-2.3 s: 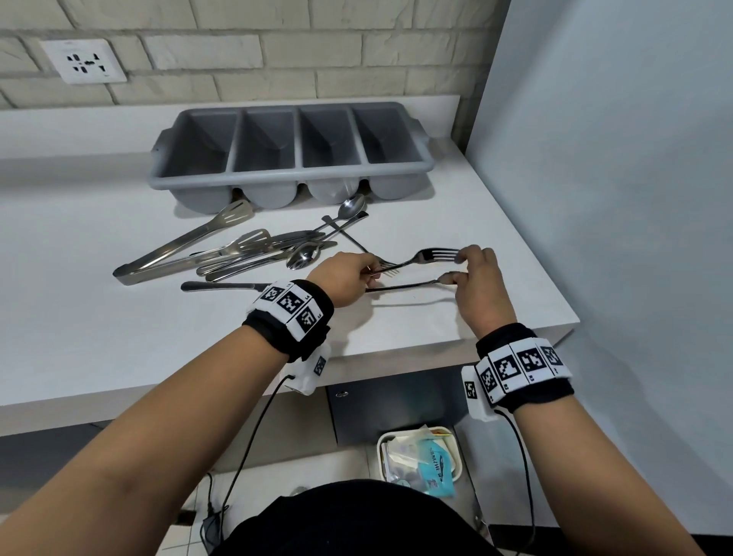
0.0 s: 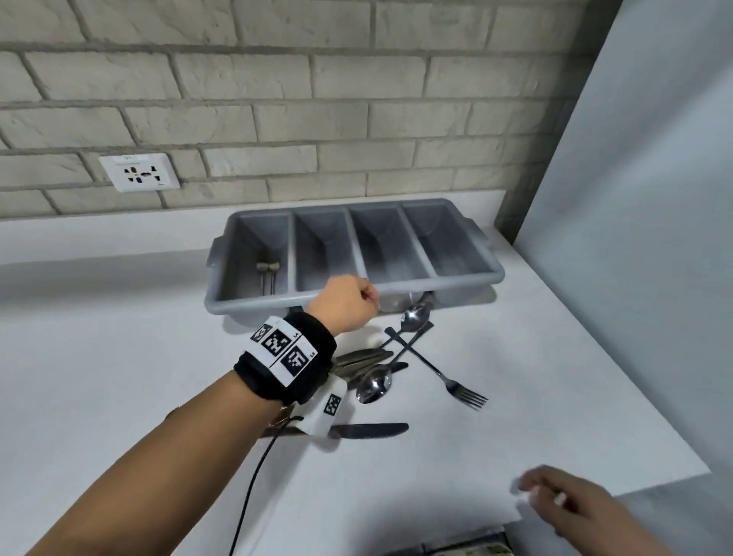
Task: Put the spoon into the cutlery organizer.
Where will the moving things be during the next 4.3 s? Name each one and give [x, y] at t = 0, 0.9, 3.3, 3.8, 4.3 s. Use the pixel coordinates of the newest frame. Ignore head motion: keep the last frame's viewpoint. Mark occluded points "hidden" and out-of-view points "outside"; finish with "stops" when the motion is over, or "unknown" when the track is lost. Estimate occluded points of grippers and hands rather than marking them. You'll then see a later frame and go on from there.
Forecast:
steel fork: [435, 369] [427, 359] hidden hidden [273, 273]
short steel spoon: [384, 374] [406, 347] [329, 268] stops

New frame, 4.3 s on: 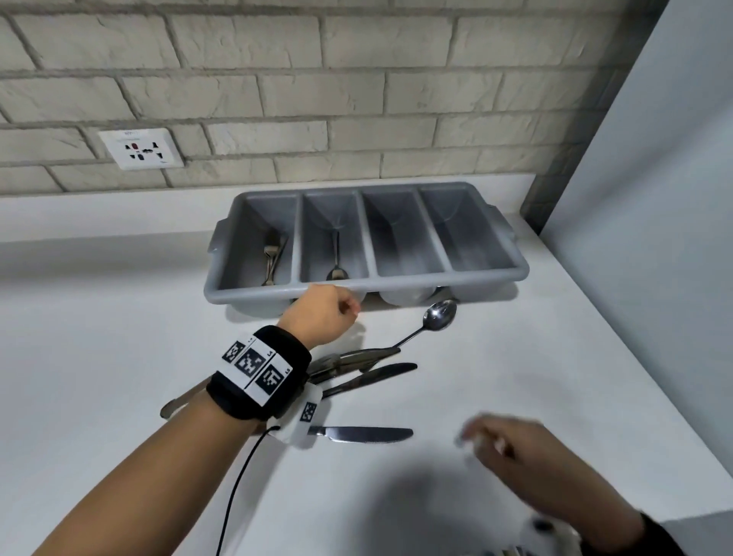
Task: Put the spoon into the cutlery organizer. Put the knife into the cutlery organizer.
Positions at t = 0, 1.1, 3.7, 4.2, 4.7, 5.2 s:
pair of table knives: [353, 362] [380, 334] [396, 256] stops
steel table knife: [366, 378] [366, 378] [366, 378] [366, 378] [327, 403] [355, 396]
steel table knife: [344, 433] [344, 433] [344, 433] [344, 433] [324, 450] [344, 430]

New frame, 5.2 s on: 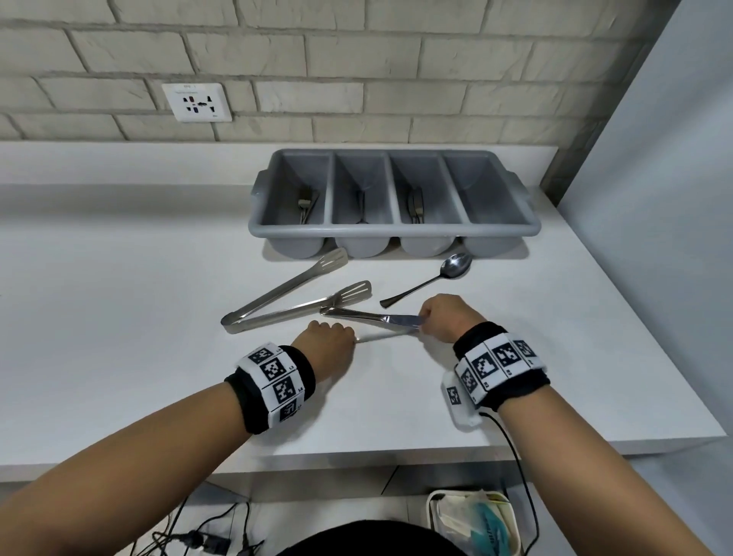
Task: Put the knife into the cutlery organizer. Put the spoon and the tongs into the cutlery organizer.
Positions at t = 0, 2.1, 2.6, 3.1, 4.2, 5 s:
long steel spoon: [434, 279] [434, 279] [434, 279] [434, 279] [428, 290] [410, 214]
steel table knife: [378, 318] hidden [415, 207] stops
steel table knife: [369, 338] hidden [427, 205] stops
steel tongs: [295, 298] [295, 298] [295, 298] [295, 298] [327, 293] [357, 167]

